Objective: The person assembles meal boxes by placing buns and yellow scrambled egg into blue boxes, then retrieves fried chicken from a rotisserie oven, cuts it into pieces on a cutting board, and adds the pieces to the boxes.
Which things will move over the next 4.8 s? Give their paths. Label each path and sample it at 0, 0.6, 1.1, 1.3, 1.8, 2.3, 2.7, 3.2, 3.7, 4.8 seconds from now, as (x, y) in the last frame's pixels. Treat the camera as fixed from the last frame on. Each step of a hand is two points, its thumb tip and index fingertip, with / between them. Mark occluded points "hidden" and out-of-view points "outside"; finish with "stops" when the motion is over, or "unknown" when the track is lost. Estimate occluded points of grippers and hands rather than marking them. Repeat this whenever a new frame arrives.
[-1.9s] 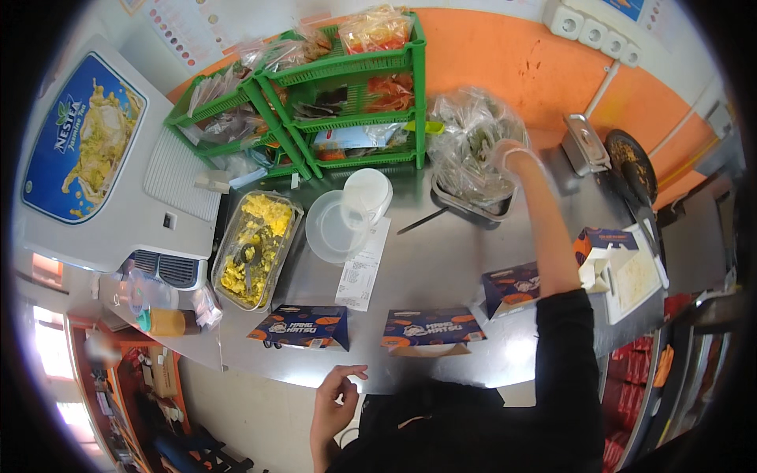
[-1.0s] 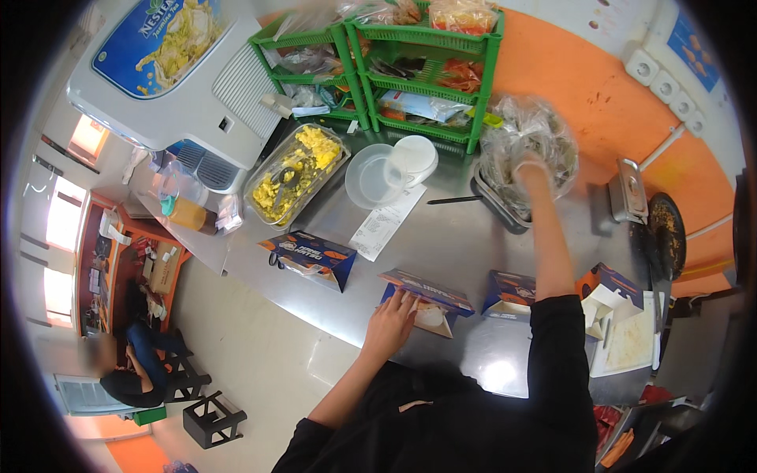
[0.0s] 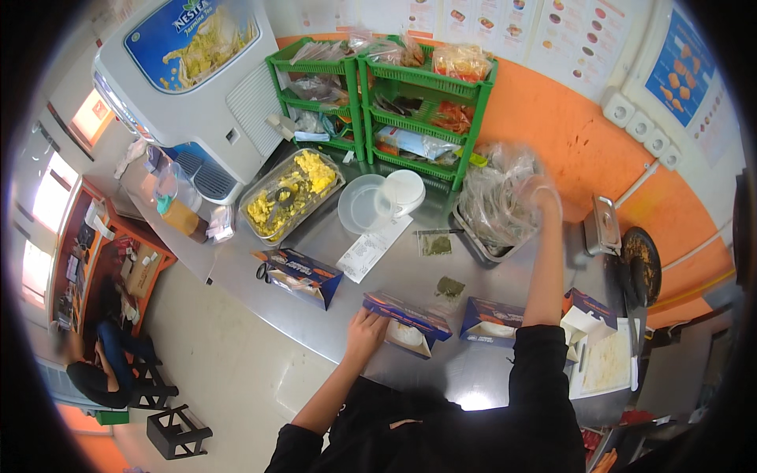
blue and orange meal box: (587, 322) (587, 322) (587, 322) (587, 322) (587, 322) (587, 322) (587, 322) (587, 322) (574, 328) (575, 332)
small packet of green flakes: hidden hidden (504, 210) (450, 288) stops
small clear sauce packet: hidden (361, 339) (287, 288) (296, 278) (306, 299) (319, 324) (333, 349) (373, 353) (467, 356) hidden
left hand: (385, 321)/(387, 317) (348, 331)/(351, 332) (294, 285)/(289, 280) (297, 281)/(290, 267) (296, 280)/(295, 273) (290, 276)/(289, 274) (323, 330)/(329, 329) (368, 343)/(369, 341) (463, 372)/(475, 363) (468, 397)/(475, 379)
right hand: (516, 200)/(516, 194) (506, 199)/(508, 195) (517, 188)/(513, 181) (520, 207)/(520, 195) (524, 195)/(530, 196) (411, 360)/(413, 353) (427, 323)/(427, 325) (409, 352)/(407, 355) (560, 354)/(559, 350) (451, 262)/(452, 256)

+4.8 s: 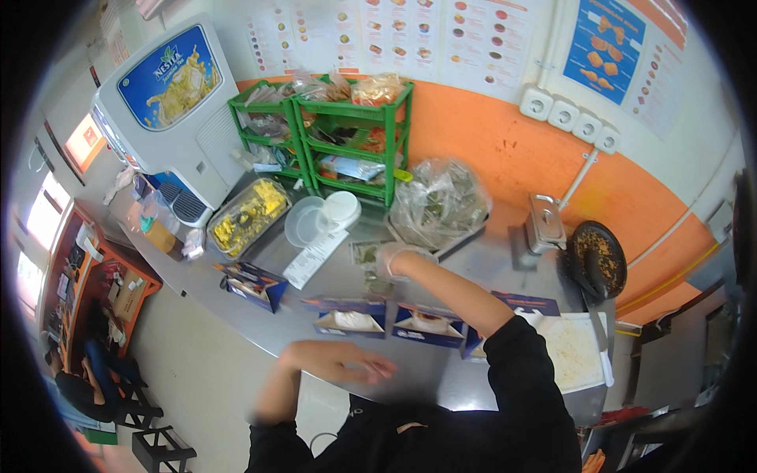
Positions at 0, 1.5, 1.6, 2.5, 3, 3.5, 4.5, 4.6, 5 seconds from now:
blue meal box: (253, 285) (253, 285) (253, 285) (253, 285) (253, 285) (248, 281) (234, 269) stops
small packet of green flakes: (365, 252) (351, 254) (346, 251) (311, 310) (291, 344) hidden hidden hidden hidden
small packet of green flakes: (374, 274) (378, 291) (379, 293) hidden hidden hidden hidden hidden hidden
left hand: (374, 377)/(389, 365) (357, 261)/(354, 250) (349, 258)/(345, 246) (349, 320)/(352, 313) (288, 337)/(294, 325) (214, 283)/(217, 274) (231, 211)/(229, 210) (230, 209)/(229, 209) (232, 220)/(234, 216)
right hand: (380, 268)/(383, 263) (399, 285)/(404, 281) (397, 287)/(400, 283) (427, 326)/(424, 318) (357, 371)/(355, 358) (263, 296)/(267, 288) (257, 226)/(266, 230) stops

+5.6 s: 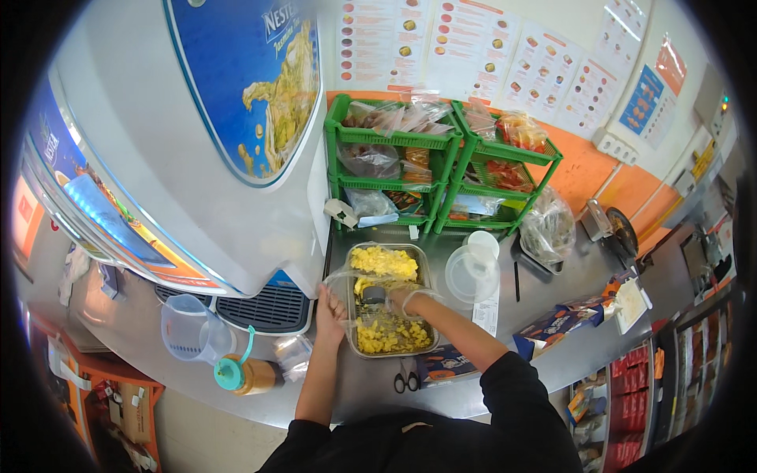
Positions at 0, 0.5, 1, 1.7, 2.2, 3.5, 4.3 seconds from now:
dark serving scoop: (375, 294) (374, 294) (377, 293) (382, 281) (386, 271) (388, 332) (391, 327)
clear plastic wrap: (364, 278) (368, 263) (352, 255) (343, 260) (340, 271) (334, 315) (334, 315)
left hand: (334, 288)/(338, 294) (357, 279)/(366, 268) (337, 273)/(335, 268) (340, 275)/(334, 271) (338, 288)/(338, 280) (374, 359)/(352, 334) (380, 369)/(360, 349)
right hand: (391, 307)/(392, 303) (387, 311)/(393, 298) (391, 306)/(395, 298) (393, 267)/(392, 262) (390, 283)/(390, 279) (413, 346)/(406, 344) (414, 325)/(423, 333)

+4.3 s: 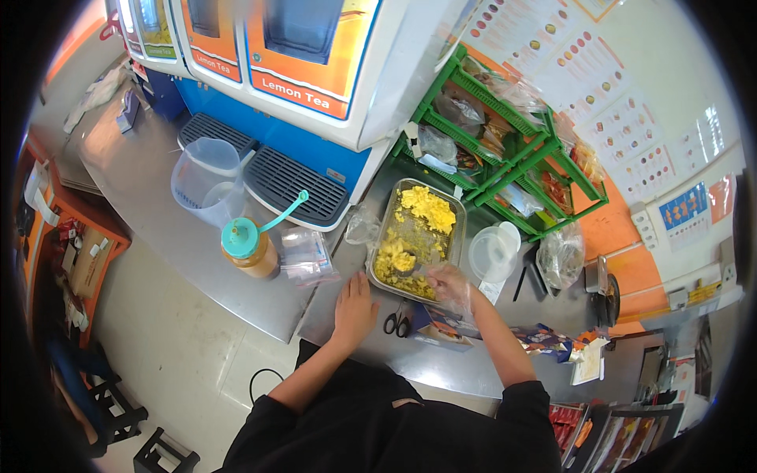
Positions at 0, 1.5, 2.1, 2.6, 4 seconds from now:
dark serving scoop: (406, 264) (453, 286) (408, 216) (377, 267) (368, 275)
left hand: (377, 301)/(368, 273) (400, 333)/(402, 302) (378, 288)/(367, 241) (370, 288)/(361, 248) (371, 284)/(347, 236)
right hand: (428, 272)/(432, 283) (458, 324)/(453, 314) (402, 239)/(405, 238) (370, 294)/(373, 297) (368, 281)/(378, 266)

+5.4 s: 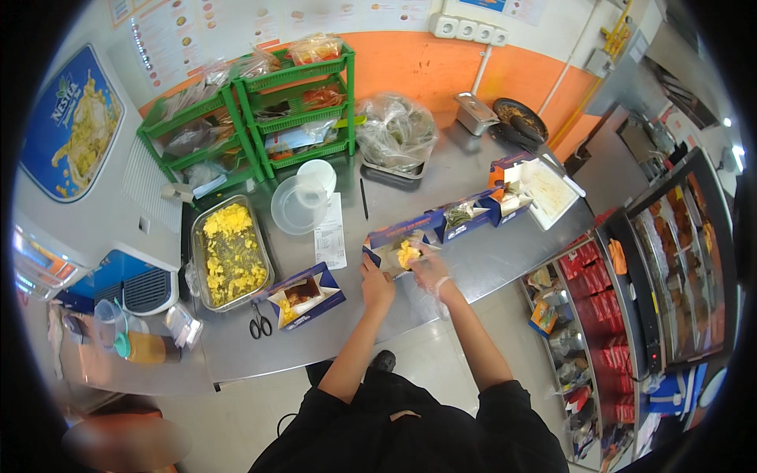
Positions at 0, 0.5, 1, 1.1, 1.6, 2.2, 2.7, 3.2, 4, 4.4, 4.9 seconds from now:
dark serving scoop: (408, 254) (395, 259) (414, 263) (396, 266) (226, 213) (222, 281) (230, 303) (215, 262) (445, 237) (492, 241) (467, 221)
left hand: (384, 274)/(362, 254) (382, 281)/(362, 259) (394, 356)/(394, 335) (347, 400)/(366, 388) (231, 304)/(201, 283) (243, 317)/(206, 281) (241, 315)/(208, 282) (205, 358)/(201, 331) (349, 368)/(360, 357) (456, 258)/(442, 245) (436, 228)/(423, 220)
right hand: (407, 261)/(409, 242) (397, 285)/(379, 263) (415, 287)/(421, 264) (403, 293)/(399, 273) (223, 238)/(227, 206) (228, 293)/(226, 271) (227, 302)/(238, 291) (208, 260)/(231, 266) (446, 235)/(449, 227) (494, 237)/(492, 241) (472, 218)/(470, 226)

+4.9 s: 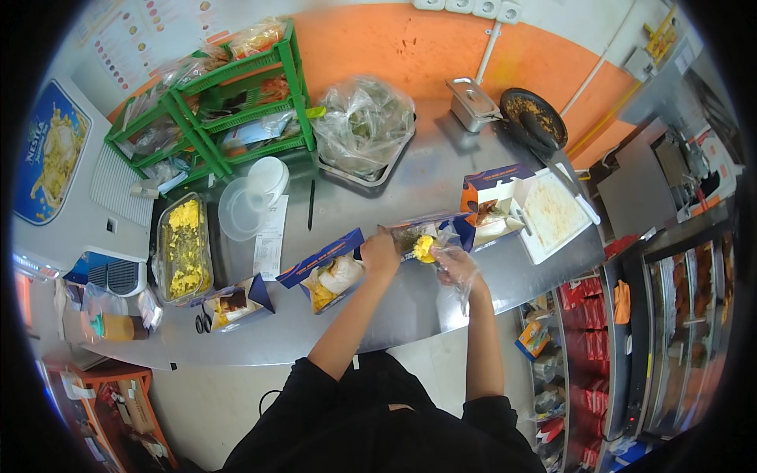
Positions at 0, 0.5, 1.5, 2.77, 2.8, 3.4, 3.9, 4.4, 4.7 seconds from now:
blue meal box: (423, 235) (420, 223) hidden (387, 233) (387, 233) (387, 233) (387, 233) (387, 233) hidden
metal tray of scrambled egg: (184, 248) (184, 248) (184, 248) (198, 257) (197, 257) (197, 252) (200, 251) (191, 253) (191, 253)
dark serving scoop: (426, 248) (402, 234) (287, 241) (189, 231) (187, 228) (181, 245) (174, 304) (168, 272) (200, 205)
left hand: (394, 247)/(382, 234) (385, 246)/(373, 220) (157, 338)/(159, 309) (189, 311)/(170, 284) (188, 311)/(169, 287) (190, 315)/(168, 283) (195, 313)/(173, 283) (171, 320)/(153, 289) (142, 355)/(160, 342)
right hand: (430, 247)/(431, 253) (401, 249)/(405, 224) (283, 235)/(302, 222) (193, 246)/(193, 218) (190, 244)/(192, 215) (174, 276)/(187, 245) (185, 312)/(190, 306) (163, 263)/(179, 274) (200, 198)/(205, 224)

